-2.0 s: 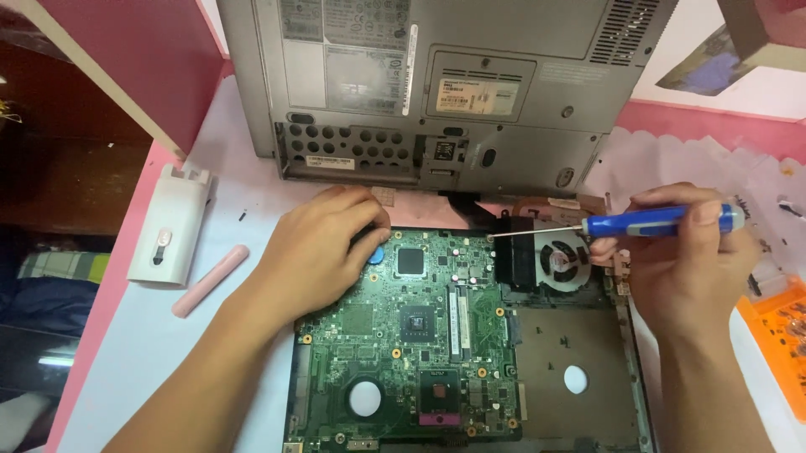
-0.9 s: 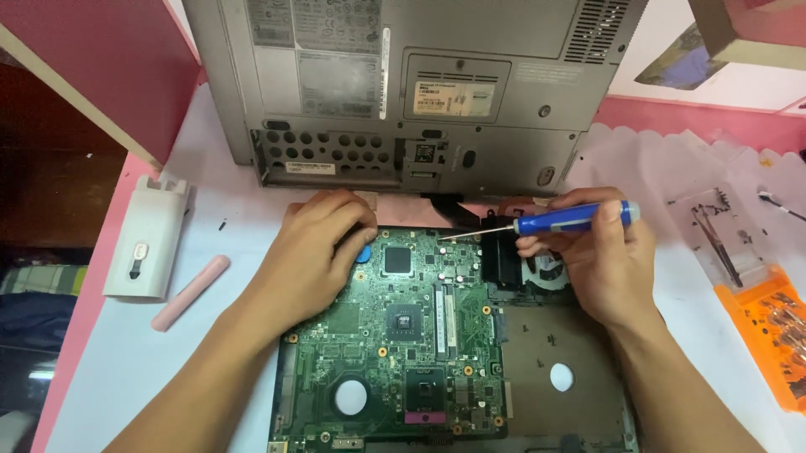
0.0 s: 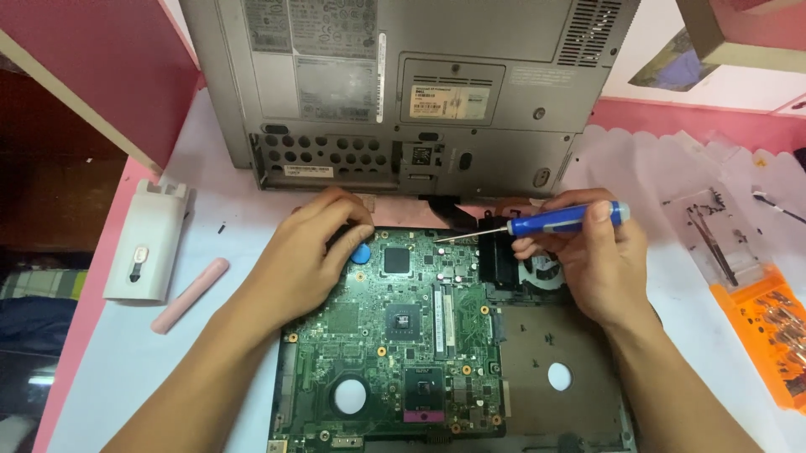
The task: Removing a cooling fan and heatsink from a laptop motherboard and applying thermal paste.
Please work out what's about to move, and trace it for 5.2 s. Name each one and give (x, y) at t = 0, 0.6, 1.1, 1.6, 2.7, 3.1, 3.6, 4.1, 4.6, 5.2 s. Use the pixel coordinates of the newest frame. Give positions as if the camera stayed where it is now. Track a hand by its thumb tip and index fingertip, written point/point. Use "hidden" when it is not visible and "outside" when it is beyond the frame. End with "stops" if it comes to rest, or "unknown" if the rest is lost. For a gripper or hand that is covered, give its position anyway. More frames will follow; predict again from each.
blue-handled screwdriver: (547, 221) (545, 223) (544, 222) (544, 222) (561, 221) (562, 221) (559, 223) (617, 212) (557, 256) (546, 292)
left hand: (366, 226)/(367, 232) (370, 232)/(371, 231) (373, 232)/(371, 234) (373, 231)/(370, 234) (374, 234)/(375, 232) (373, 227)/(369, 231) (375, 228)/(369, 231) (377, 228)/(372, 234) (411, 273)/(417, 264) (436, 360)/(446, 273)
right hand: (594, 208)/(550, 208) (592, 208)/(549, 208) (590, 207)/(548, 209) (591, 207)/(547, 208) (627, 200)/(564, 201) (617, 205)/(565, 206) (612, 206)/(564, 208) (662, 202)/(628, 197) (561, 252)/(562, 239) (536, 306)/(545, 280)

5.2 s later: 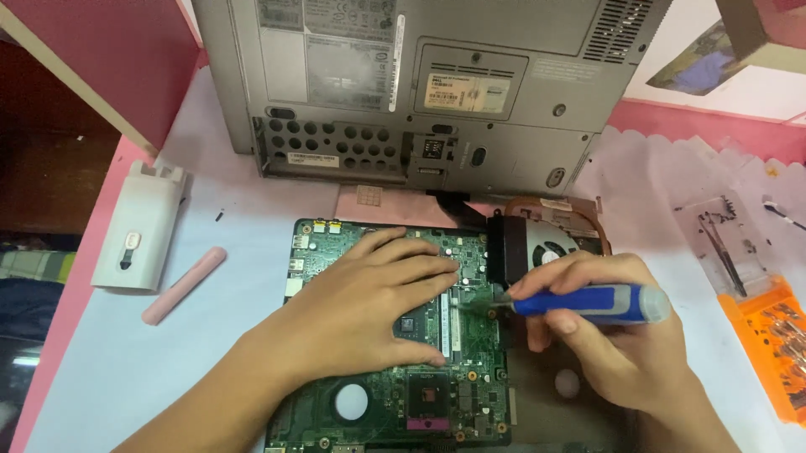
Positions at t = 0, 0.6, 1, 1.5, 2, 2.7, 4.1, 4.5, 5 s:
blue-handled screwdriver: (569, 302) (568, 315) (582, 325) (642, 263) outside (666, 287) (671, 331) stops
orange and black precision screwdriver: hidden hidden hidden hidden (640, 314) (640, 314) (436, 350) (332, 249) (330, 246)
left hand: (446, 367)/(458, 276) (442, 365)/(455, 278) (443, 365)/(456, 275) (430, 316)/(446, 282) (433, 307)/(430, 298) (392, 246)/(388, 240) (436, 344)/(458, 342) (348, 209)/(375, 243) (357, 213)/(378, 244)
right hand: (559, 316)/(569, 289) (558, 326)/(562, 296) (574, 333)/(571, 306) (670, 259)/(656, 243) outside (672, 314)/(682, 290) (554, 444)/(550, 392) outside outside

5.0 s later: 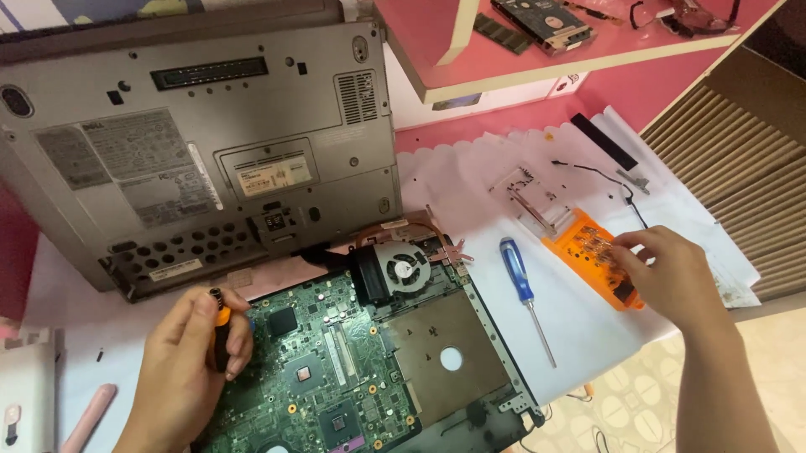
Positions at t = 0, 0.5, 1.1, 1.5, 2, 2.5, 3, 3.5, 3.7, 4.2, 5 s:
orange and black precision screwdriver: (220, 330) (227, 333) (227, 332) (232, 333) (234, 334) (235, 335) (238, 334) stops
left hand: (211, 296)/(243, 312) (224, 301)/(250, 311) (231, 303)/(256, 314) (235, 305)/(260, 315) (238, 304)/(262, 315) (241, 304)/(265, 314) (243, 305)/(265, 315) (246, 305)/(268, 317) stops
right hand: (618, 251)/(612, 252) (631, 283)/(621, 271) (648, 279)/(643, 273) (645, 274)/(641, 273) (639, 267)/(628, 265) (632, 255)/(624, 259) (624, 241)/(613, 243) (604, 235)/(599, 233) (600, 238)/(596, 234) (619, 237)/(600, 235) (607, 232)/(603, 232)

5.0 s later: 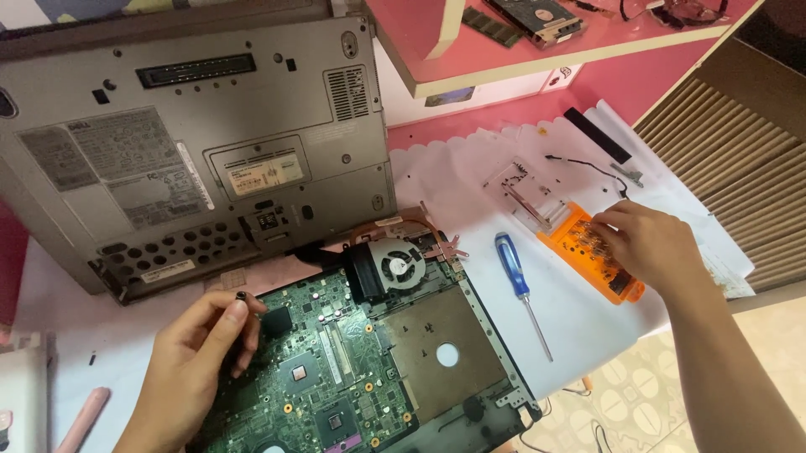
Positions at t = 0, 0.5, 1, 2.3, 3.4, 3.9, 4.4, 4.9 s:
orange and black precision screwdriver: (237, 337) (238, 338) (286, 360) (280, 353) (347, 307) (375, 316) (426, 267) (391, 286)
small metal screwdriver bit: hidden (595, 210) (342, 327) (330, 326) (280, 351) (308, 346) (332, 342) (352, 338)
left hand: (240, 306)/(264, 316) (245, 308)/(269, 316) (314, 354)/(335, 331) (307, 348)/(327, 337) (303, 348)/(307, 342) (327, 365)/(337, 336) (232, 305)/(247, 287) (211, 299)/(230, 286)
right hand: (600, 226)/(596, 225) (612, 214)/(605, 216) (355, 316)/(354, 322) (347, 324)/(339, 324) (372, 303)/(360, 287) (378, 321)/(365, 315) (417, 278)/(419, 260) (392, 291)/(387, 268)

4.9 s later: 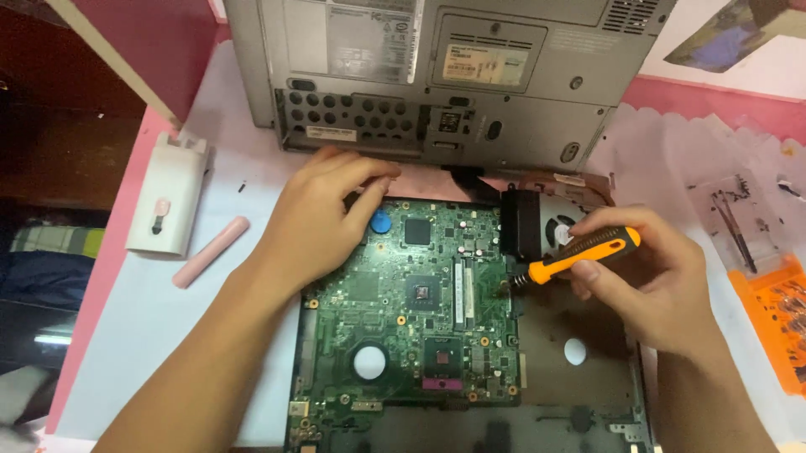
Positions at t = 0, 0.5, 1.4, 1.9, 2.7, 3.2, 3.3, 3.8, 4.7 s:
orange and black precision screwdriver: (577, 257) (588, 434) (574, 447) (572, 440) (516, 419) (504, 405) (498, 409) (680, 348) (630, 219)
small metal screwdriver bit: (501, 289) (491, 408) (490, 396) hidden hidden hidden hidden hidden (540, 213)
left hand: (384, 182)/(398, 177) (394, 206)/(398, 202) (394, 205)/(400, 198) (392, 202)/(397, 202) (394, 202)/(398, 199) (393, 200)/(399, 198) (393, 200)/(399, 198) (390, 205)/(403, 194) (434, 241)/(438, 211)
right hand: (578, 263)/(581, 234) (582, 448)/(601, 412) (538, 427)/(541, 407) (538, 422)/(544, 412) (479, 420)/(485, 407) (465, 419)/(473, 401) (464, 422)/(474, 402) (638, 342)/(641, 307) (611, 227)/(609, 210)

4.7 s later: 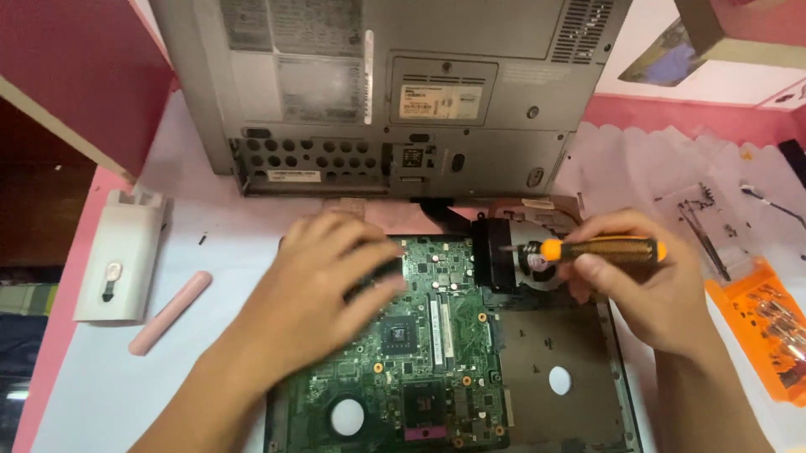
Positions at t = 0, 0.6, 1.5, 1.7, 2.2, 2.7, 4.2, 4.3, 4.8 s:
orange and black precision screwdriver: (597, 250) (538, 299) (527, 279) (525, 272) (529, 285) (518, 270) (545, 283) (548, 296) (519, 326)
small metal screwdriver bit: (509, 248) (460, 292) (455, 292) (454, 290) (457, 296) (453, 293) (473, 322) hidden hidden
left hand: (402, 291)/(405, 256) (446, 384)/(448, 290) (449, 382)/(448, 293) (450, 383)/(447, 294) (459, 379)/(449, 292) (453, 357)/(445, 289) (449, 329)/(443, 292) (450, 319)/(444, 293) (451, 299)/(441, 295)
right hand: (579, 259)/(576, 242) (519, 306)/(521, 298) (505, 286)/(514, 280) (499, 278)/(511, 273) (497, 289)/(502, 285) (491, 277)/(494, 270) (516, 284)/(520, 285) (513, 305)/(516, 312) (488, 342)/(497, 348)

